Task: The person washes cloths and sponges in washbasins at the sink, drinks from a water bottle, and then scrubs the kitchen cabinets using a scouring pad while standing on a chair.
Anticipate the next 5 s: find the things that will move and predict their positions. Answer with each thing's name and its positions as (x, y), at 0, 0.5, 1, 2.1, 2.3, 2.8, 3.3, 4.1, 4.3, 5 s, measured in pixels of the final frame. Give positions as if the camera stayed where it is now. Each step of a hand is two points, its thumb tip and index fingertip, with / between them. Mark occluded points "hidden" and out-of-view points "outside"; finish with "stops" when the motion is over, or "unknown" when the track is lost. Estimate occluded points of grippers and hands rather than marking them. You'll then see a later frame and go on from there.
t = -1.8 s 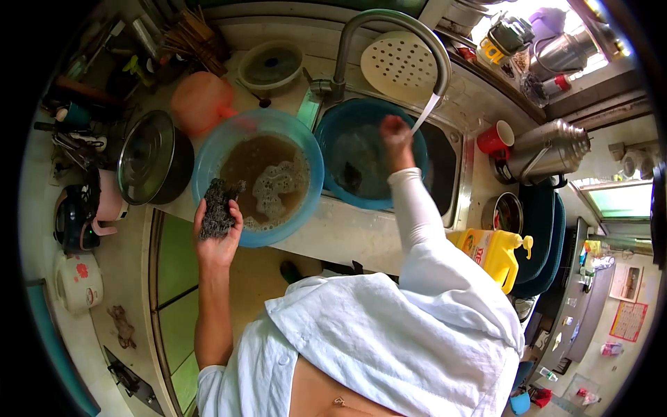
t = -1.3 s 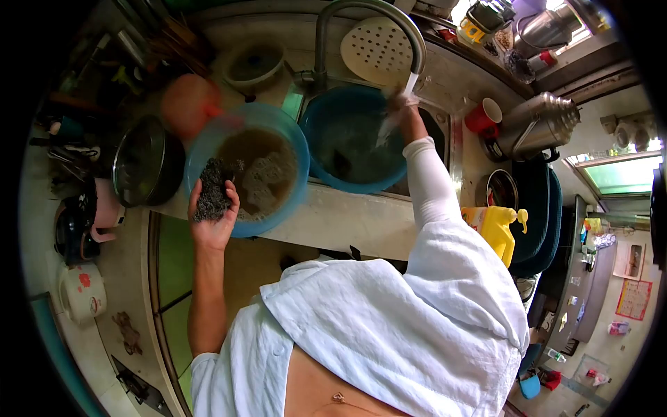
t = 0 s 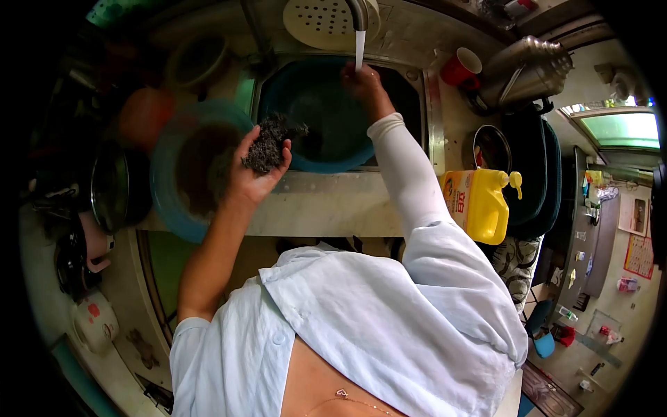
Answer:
dark steel wool scouring pad: (269, 144) (260, 126) (252, 111) (249, 74) (248, 68) (181, 279) outside outside outside outside
blue plastic washbasin: (321, 115) (321, 116) (342, 114) (357, 115) (357, 117) (308, 217) (182, 379) (176, 410) outside outside
right hand: (356, 59)/(349, 61) (373, 99)/(388, 85) (387, 135)/(386, 134) (399, 151)/(398, 152) (407, 154)/(404, 152) (408, 205)/(400, 193) (212, 361)/(206, 353) (173, 404)/(173, 402) outside/(177, 415) outside

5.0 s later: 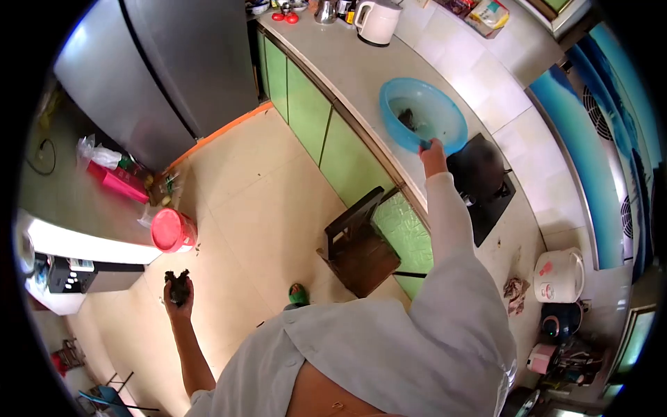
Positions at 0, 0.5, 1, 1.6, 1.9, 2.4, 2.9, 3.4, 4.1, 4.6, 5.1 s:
dark steel wool scouring pad: (178, 288) (190, 218) (225, 155) (260, 136) (219, 133) (159, 139) (148, 141) (151, 126) (203, 68) (326, 42) (332, 62)
blue plastic washbasin: (423, 117) (412, 96) stops
pinkish-brown rag: (516, 294) (516, 294) (513, 291) (492, 209) (435, 144) (439, 154) stops
dark wooden chair: (360, 248) (360, 248) (360, 248) (360, 248) (360, 248) (357, 246) (335, 230) (266, 161) (259, 143) stops
left hand: (169, 282)/(173, 273) (189, 207)/(196, 201) (231, 142)/(234, 148) (258, 124)/(266, 127) (216, 123)/(225, 123) (156, 128)/(164, 127) (144, 134)/(154, 133) (148, 121)/(156, 120) (202, 63)/(209, 65) (249, 54)/(252, 45) (281, 47)/(294, 38)
right hand: (431, 137)/(431, 138) (442, 203)/(449, 202) (521, 281)/(532, 288) (505, 207)/(506, 208) (445, 139)/(456, 143) (349, 195)/(361, 198) (319, 185)/(320, 185) (235, 107)/(254, 110) (212, 59)/(209, 66) (321, 41)/(330, 38) (325, 69)/(324, 62)

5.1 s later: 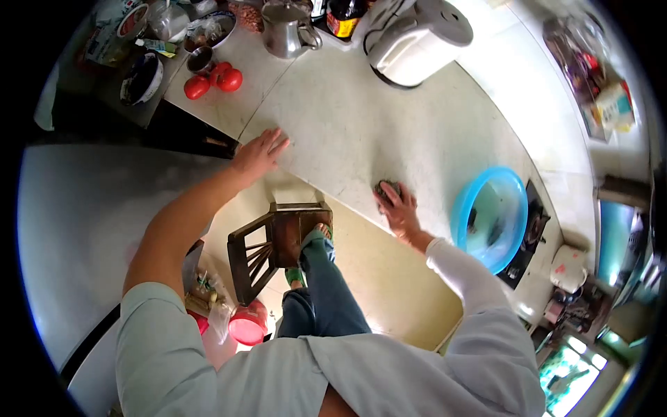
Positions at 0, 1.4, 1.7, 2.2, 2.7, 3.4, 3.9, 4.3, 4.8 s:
dark steel wool scouring pad: (388, 191) hidden hidden hidden (624, 319) (485, 210) (525, 226) (525, 221) (566, 245)

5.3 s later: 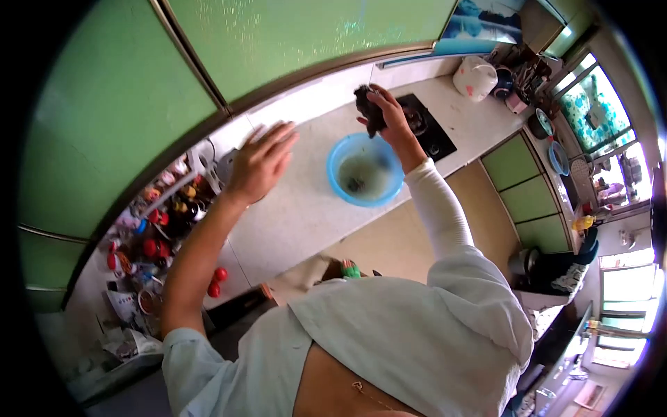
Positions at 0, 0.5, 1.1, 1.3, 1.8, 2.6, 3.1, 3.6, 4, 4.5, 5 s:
dark steel wool scouring pad: (369, 109) (359, 113) (363, 125) (368, 137) (390, 151) outside hidden hidden hidden hidden hidden
left hand: (284, 145)/(294, 124) (351, 124)/(353, 111) (307, 188)/(301, 169) (297, 206)/(290, 189) (290, 217)/(284, 201) (182, 136)/(189, 107) (198, 100)/(190, 52) (196, 109)/(191, 62) unknown
right hand: (371, 95)/(370, 87) (350, 112)/(356, 106) (355, 109)/(362, 110) (365, 123)/(369, 124) (400, 136)/(399, 137) unknown

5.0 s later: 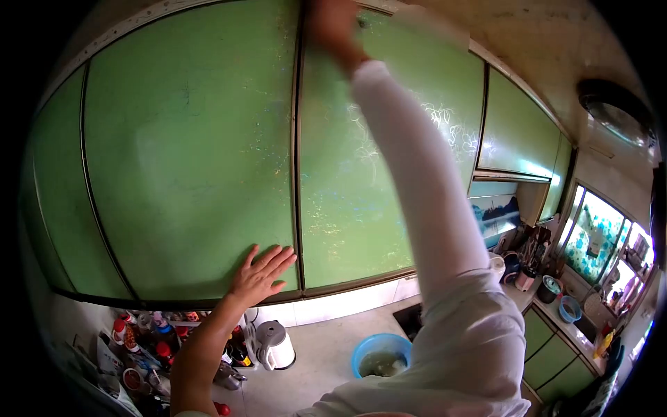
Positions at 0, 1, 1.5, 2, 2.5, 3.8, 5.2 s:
dark steel wool scouring pad: hidden hidden (169, 26) (117, 115) (97, 199) hidden (129, 89)
left hand: (281, 282)/(293, 256) (234, 301)/(238, 276) (201, 321)/(197, 300) (197, 320)/(197, 302) (172, 341)/(155, 317) (194, 383)/(177, 371) (182, 311)/(163, 285)
right hand: outside (220, 14)/(222, 0) (148, 23)/(150, 13) (82, 78)/(79, 71) (99, 207)/(95, 202) (118, 180)/(109, 169) (127, 103)/(122, 96)

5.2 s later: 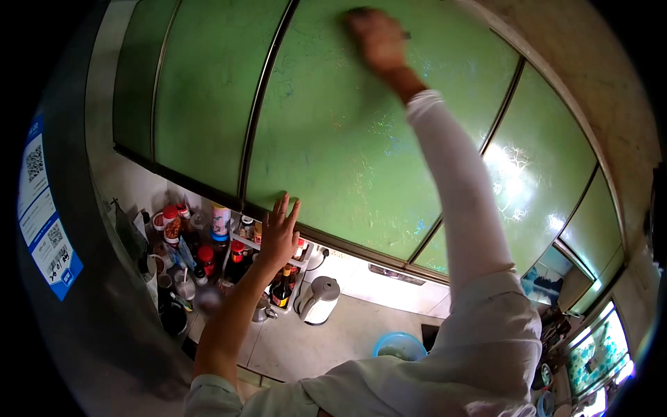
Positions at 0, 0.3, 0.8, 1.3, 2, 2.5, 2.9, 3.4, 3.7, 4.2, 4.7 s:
dark steel wool scouring pad: (367, 23) (416, 13) outside (313, 17) (280, 109) (277, 127) (342, 54) (367, 52) (428, 14) (470, 33) (488, 50)
left hand: (297, 233)/(298, 201) (291, 234)/(298, 201) (285, 233)/(295, 201) (276, 242)/(277, 212) (265, 270)/(259, 240) (265, 261)/(259, 236) (249, 170)/(248, 146) (265, 129)/(267, 97) (271, 136)/(282, 101) (304, 155)/(303, 115) (300, 169)/(299, 119)
right hand: (360, 33)/(354, 23) outside outside (307, 27)/(299, 21) (279, 118)/(271, 115) (278, 134)/(267, 129) (335, 69)/(324, 55) (370, 58)/(361, 44) (419, 20)/(415, 10) (462, 22)/(465, 11) (461, 42)/(465, 28)

